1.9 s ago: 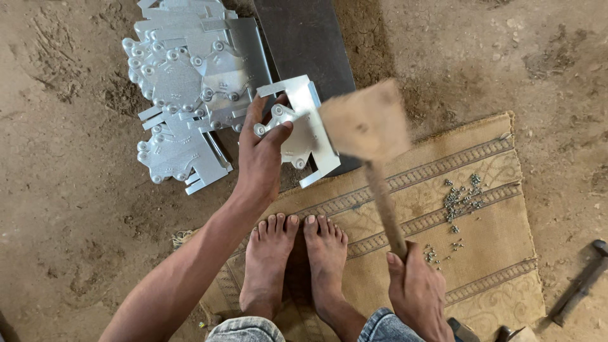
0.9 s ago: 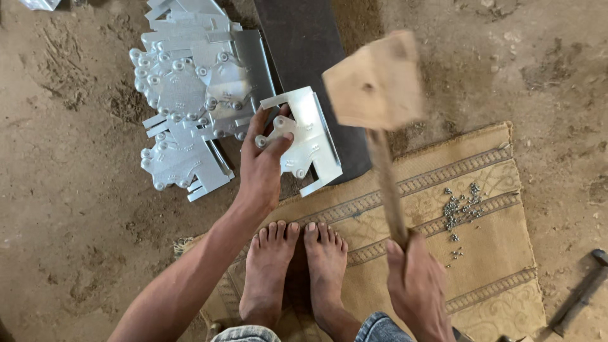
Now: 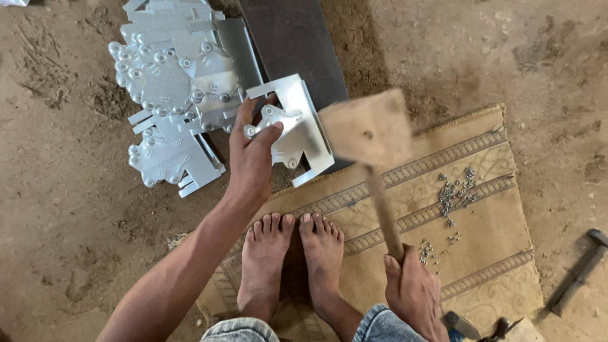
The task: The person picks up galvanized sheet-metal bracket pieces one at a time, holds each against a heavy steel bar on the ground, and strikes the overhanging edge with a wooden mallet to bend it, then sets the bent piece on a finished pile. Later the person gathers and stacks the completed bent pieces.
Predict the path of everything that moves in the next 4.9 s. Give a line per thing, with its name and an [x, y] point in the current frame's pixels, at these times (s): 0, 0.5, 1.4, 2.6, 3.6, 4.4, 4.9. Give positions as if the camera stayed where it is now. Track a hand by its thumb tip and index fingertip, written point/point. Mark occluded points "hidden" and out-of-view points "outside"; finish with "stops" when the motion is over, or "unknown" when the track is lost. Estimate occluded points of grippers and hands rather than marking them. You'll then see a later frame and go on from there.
wooden mallet: [371, 147] [413, 200] [412, 85] [393, 128] [469, 105] [363, 154] [442, 171]
galvanized sheet-metal bracket: [293, 132] [289, 132] [292, 129] [215, 85] stops
galvanized sheet-metal bracket: [175, 154] [175, 154] [175, 154] [152, 160] [293, 130] stops
left hand: [277, 128]/[255, 95] [272, 131]/[249, 99] [271, 131]/[253, 100] [135, 193]/[102, 180] [276, 119]/[254, 73] [274, 121]/[258, 76] [275, 123]/[262, 81]
right hand: [390, 264]/[399, 264] [393, 260]/[402, 258] [403, 215]/[410, 216] [395, 232]/[405, 228] [399, 216]/[408, 216] [394, 267]/[409, 258] [391, 249]/[403, 249]

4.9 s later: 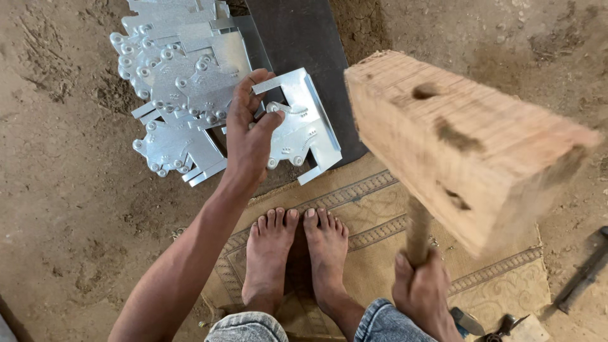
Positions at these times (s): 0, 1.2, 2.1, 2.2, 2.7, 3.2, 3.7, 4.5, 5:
wooden mallet: [451, 166] [410, 104] [371, 143] [411, 153] [393, 175] [437, 130] [364, 84] [380, 53] [434, 58]
galvanized sheet-metal bracket: [300, 127] [299, 127] [302, 126] [304, 127] [304, 127] [306, 125] [304, 127] [335, 101] [332, 99]
left hand: [278, 117]/[265, 73] [280, 116]/[269, 75] [281, 117]/[269, 74] [281, 118]/[269, 76] [281, 117]/[270, 75] [280, 119]/[270, 78] [279, 120]/[267, 79] [300, 91]/[267, 42] [300, 93]/[264, 43]
right hand: [396, 246]/[408, 245] [400, 236]/[414, 233] [402, 264]/[416, 259] [406, 264]/[417, 262] [398, 264]/[409, 265] [399, 240]/[413, 236] [388, 216]/[397, 218] [409, 185]/[414, 189] [418, 197]/[425, 203]

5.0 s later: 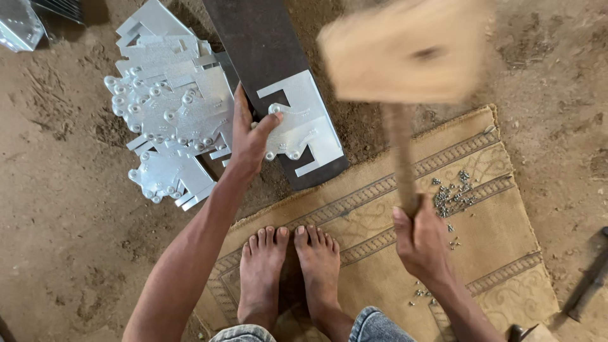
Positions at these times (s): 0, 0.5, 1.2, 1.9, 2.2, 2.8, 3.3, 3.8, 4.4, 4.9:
wooden mallet: [401, 81] [411, 138] [396, 144] [393, 151] [395, 150] [392, 149] [378, 115] [442, 161] [387, 178] [329, 114]
galvanized sheet-metal bracket: [302, 125] [303, 127] [279, 130] [190, 110] stops
galvanized sheet-metal bracket: [173, 175] [173, 175] [173, 175] [172, 167] [166, 169] [288, 141] [279, 150] stops
left hand: [279, 120]/[245, 77] [277, 120]/[245, 76] [257, 117]/[244, 83] [163, 201]/[130, 170] [153, 198]/[124, 180] [251, 150]/[251, 141] [265, 143]/[241, 106] [262, 143]/[227, 104] stops
right hand: [398, 211]/[407, 216] [408, 250]/[419, 251] [406, 239]/[420, 237] [397, 232]/[413, 236] [392, 231]/[407, 228] [396, 239]/[408, 242] [385, 242]/[402, 236] [386, 253]/[399, 251] [391, 277]/[404, 272] [374, 237]/[390, 238]

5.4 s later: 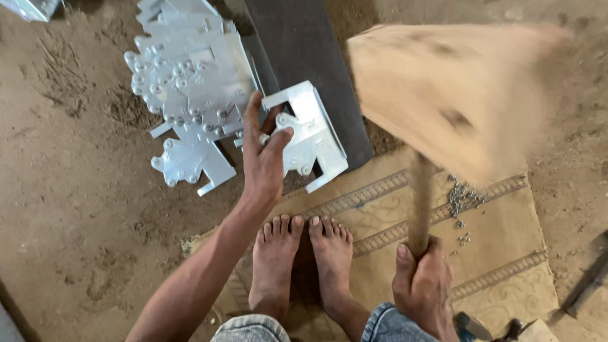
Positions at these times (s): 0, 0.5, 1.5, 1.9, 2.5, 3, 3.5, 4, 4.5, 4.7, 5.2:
wooden mallet: [445, 123] [378, 143] [359, 93] [360, 91] [368, 140] [376, 185] [377, 163] [382, 160] [377, 164] [371, 168] [379, 108]
galvanized sheet-metal bracket: [308, 138] [309, 139] [308, 139] [304, 137] [304, 136] [303, 136] [212, 65] stops
galvanized sheet-metal bracket: [194, 160] [194, 160] [194, 160] [194, 160] [194, 160] [194, 160] [194, 160] [201, 157] [172, 187] [258, 158] [296, 132]
left hand: [286, 133]/[255, 93] [284, 136]/[254, 93] [282, 137]/[253, 96] [280, 136]/[254, 96] [279, 137]/[254, 98] [280, 136]/[254, 96] [170, 80]/[100, 55] [175, 181]/[148, 167] [151, 212]/[143, 210] [227, 179]/[221, 176] [284, 122]/[279, 108]
right hand: [399, 234]/[409, 233] [398, 263]/[411, 258] [393, 230]/[406, 230] [386, 222]/[398, 217] [404, 252]/[415, 247] [399, 267]/[413, 261] [385, 258]/[401, 250] [385, 253]/[401, 246] [385, 257]/[399, 248] [385, 258]/[394, 257] [407, 239]/[409, 248]

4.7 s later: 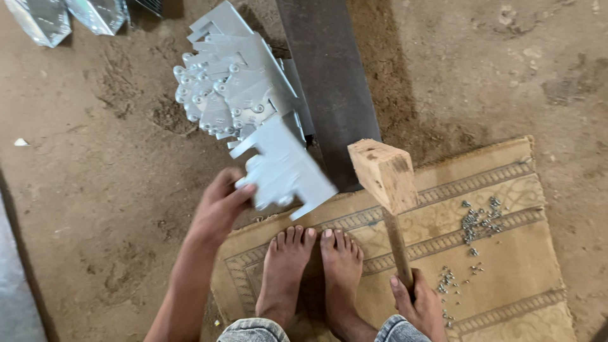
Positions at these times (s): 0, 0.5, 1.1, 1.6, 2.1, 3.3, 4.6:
wooden mallet: [386, 190] [397, 133] [404, 171] [439, 213] [371, 116] [380, 183] [377, 122]
galvanized sheet-metal bracket: [281, 171] [317, 150] [323, 155] stops
left hand: [250, 188]/[244, 185] [307, 140]/[304, 126] [309, 145]/[288, 110] [307, 148]/[286, 113] [308, 146]/[289, 111] [308, 148]/[287, 111] [306, 151]/[288, 117]
right hand: [395, 280]/[404, 280] [419, 262]/[419, 271] [408, 274]/[419, 273] [419, 299]/[427, 300] [403, 252]/[412, 256] [411, 294]/[421, 295] [413, 253]/[424, 254]

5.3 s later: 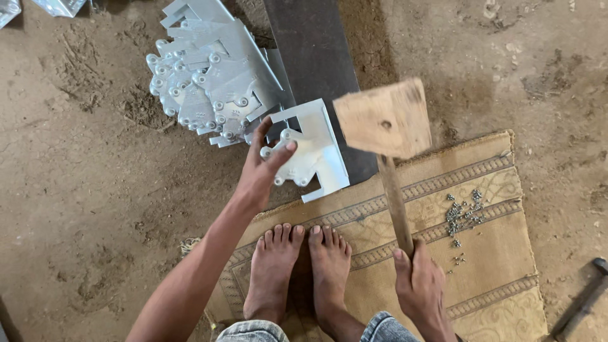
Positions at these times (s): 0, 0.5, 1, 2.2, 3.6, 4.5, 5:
wooden mallet: [385, 138] [371, 125] [380, 160] [379, 194] outside hidden hidden
galvanized sheet-metal bracket: [308, 152] [345, 150] [347, 147] [308, 144] [226, 85] stops
left hand: [295, 147]/[268, 115] [352, 184]/[329, 121] [336, 185]/[317, 128] [281, 161]/[268, 138] [294, 224]/[292, 221] [262, 235]/[259, 212] [255, 251]/[245, 224]
right hand: [397, 250]/[404, 250] [395, 258]/[405, 251] [396, 258]/[409, 251] [404, 286]/[411, 280] outside unknown

